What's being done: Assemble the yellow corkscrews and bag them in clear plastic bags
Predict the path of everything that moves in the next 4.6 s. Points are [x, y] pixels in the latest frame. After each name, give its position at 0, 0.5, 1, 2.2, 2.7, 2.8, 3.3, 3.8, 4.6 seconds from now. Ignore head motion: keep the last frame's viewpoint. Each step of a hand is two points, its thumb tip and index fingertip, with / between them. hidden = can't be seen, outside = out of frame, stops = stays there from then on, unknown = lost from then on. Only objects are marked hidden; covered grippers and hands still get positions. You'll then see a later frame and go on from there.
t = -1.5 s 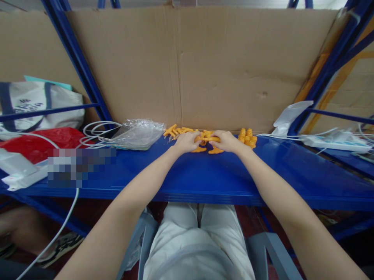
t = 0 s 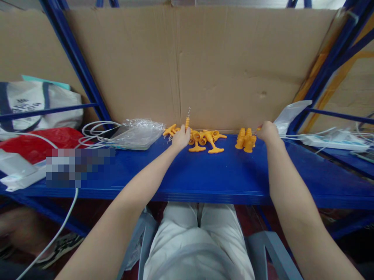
yellow T-handle corkscrew: [187, 125] [188, 127] [190, 129] [194, 128] [200, 135] [200, 135] [200, 137] stops
yellow corkscrew sleeve: [259, 129] [258, 138] [257, 145] stops
left hand: [187, 127]/[187, 129] [189, 131]/[188, 132] [192, 131]/[190, 130] [195, 132]/[200, 127] [198, 138]/[206, 131] [199, 138]/[207, 131] [199, 139]/[206, 133] [200, 141]/[206, 134] [209, 140]/[209, 143]

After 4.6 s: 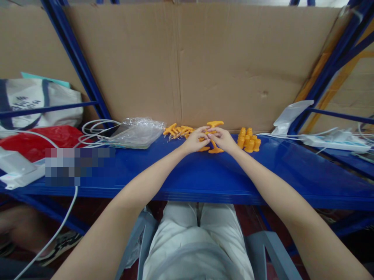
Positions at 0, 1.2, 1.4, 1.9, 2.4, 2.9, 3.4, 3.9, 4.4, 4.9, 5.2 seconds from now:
yellow T-handle corkscrew: [202, 138] [172, 131] stops
left hand: [210, 139]/[209, 142] [177, 134]/[181, 135] [176, 134]/[177, 129] [175, 134]/[177, 129] [176, 132]/[177, 130] [178, 133]/[177, 127] [186, 138]/[192, 134] [188, 141]/[190, 138] [190, 142]/[192, 142] stops
right hand: [205, 135]/[204, 132] [205, 153]/[199, 141] [206, 153]/[200, 143] [205, 153]/[200, 145] [205, 154]/[200, 145] [205, 153]/[200, 146] [204, 154]/[200, 146] [204, 154]/[201, 149] [205, 153]/[204, 151] [205, 147]/[204, 139] [200, 149]/[196, 147]

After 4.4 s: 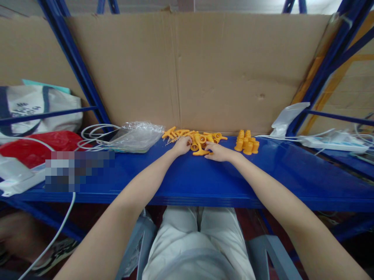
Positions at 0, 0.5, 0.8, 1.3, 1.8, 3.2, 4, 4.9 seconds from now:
yellow T-handle corkscrew: hidden hidden hidden hidden hidden hidden [208, 131] [196, 132]
left hand: [189, 145]/[191, 145] [192, 146]/[195, 145] [190, 145]/[193, 144] [186, 142]/[187, 140] [190, 142]/[192, 140] [179, 131]/[178, 131] [208, 141]/[211, 133] [195, 135]/[199, 131]
right hand: [204, 156]/[203, 154] [204, 150]/[202, 142] [199, 153]/[195, 150] [195, 156]/[193, 152] [196, 155]/[191, 150] [197, 153]/[197, 152] [207, 128]/[201, 129] [209, 131]/[208, 134]

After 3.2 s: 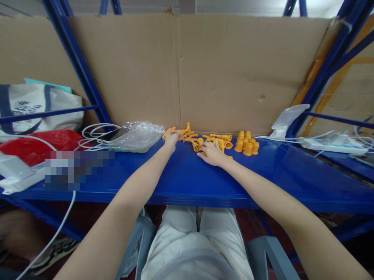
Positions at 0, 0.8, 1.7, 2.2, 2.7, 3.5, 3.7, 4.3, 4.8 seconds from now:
yellow T-handle corkscrew: hidden [208, 131] [196, 132] [195, 134] [197, 137] [197, 138] [192, 134] [184, 132] [177, 130]
yellow corkscrew sleeve: hidden [206, 139] [211, 137] [210, 138] [210, 139] [212, 139] [223, 135] [237, 129] [237, 138]
left hand: [179, 131]/[179, 131] [209, 142]/[211, 134] [195, 135]/[199, 132] [194, 137]/[197, 135] [196, 138]/[200, 137] [197, 139]/[200, 138] [192, 136]/[194, 136] [186, 133]/[186, 132] [178, 134]/[183, 131]
right hand: [197, 153]/[197, 152] [208, 129]/[202, 129] [209, 132]/[208, 134] [208, 139]/[205, 134] [207, 141]/[205, 140] [212, 141]/[210, 138] [218, 136]/[219, 134] [233, 129]/[233, 128] [236, 138]/[235, 136]

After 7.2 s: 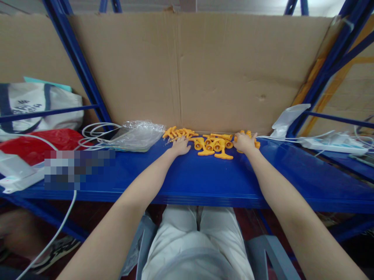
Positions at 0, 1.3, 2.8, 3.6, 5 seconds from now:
yellow corkscrew sleeve: [198, 145] [202, 142] [208, 138] [212, 140] [211, 144]
left hand: [190, 146]/[189, 140] [195, 140]/[198, 142] [197, 137]/[201, 137] [201, 140]/[202, 141] [203, 145]/[203, 146]
right hand: [235, 140]/[234, 138] [225, 141]/[222, 137] [207, 133]/[207, 136] [207, 141]/[207, 139] [209, 145]/[210, 144]

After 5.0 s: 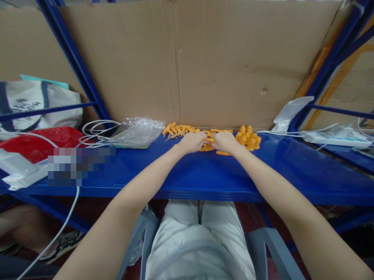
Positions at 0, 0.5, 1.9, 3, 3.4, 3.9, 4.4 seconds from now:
yellow T-handle corkscrew: [202, 139] [201, 141] [200, 138] [197, 140] [193, 135] [194, 131] [194, 136]
yellow corkscrew sleeve: [211, 140] [210, 142] [210, 139] [210, 138] [229, 130] [238, 135] [235, 135]
left hand: [203, 141]/[203, 142] [205, 142]/[200, 143] [202, 140]/[199, 140] [203, 142]/[198, 145] [196, 137]/[193, 140] [195, 134]/[194, 135] [196, 136]/[198, 134]
right hand: [209, 141]/[210, 140] [209, 143]/[208, 141] [209, 141]/[205, 138] [211, 138]/[208, 137] [227, 132]/[225, 129] [237, 141]/[235, 142] [235, 136]/[231, 134]

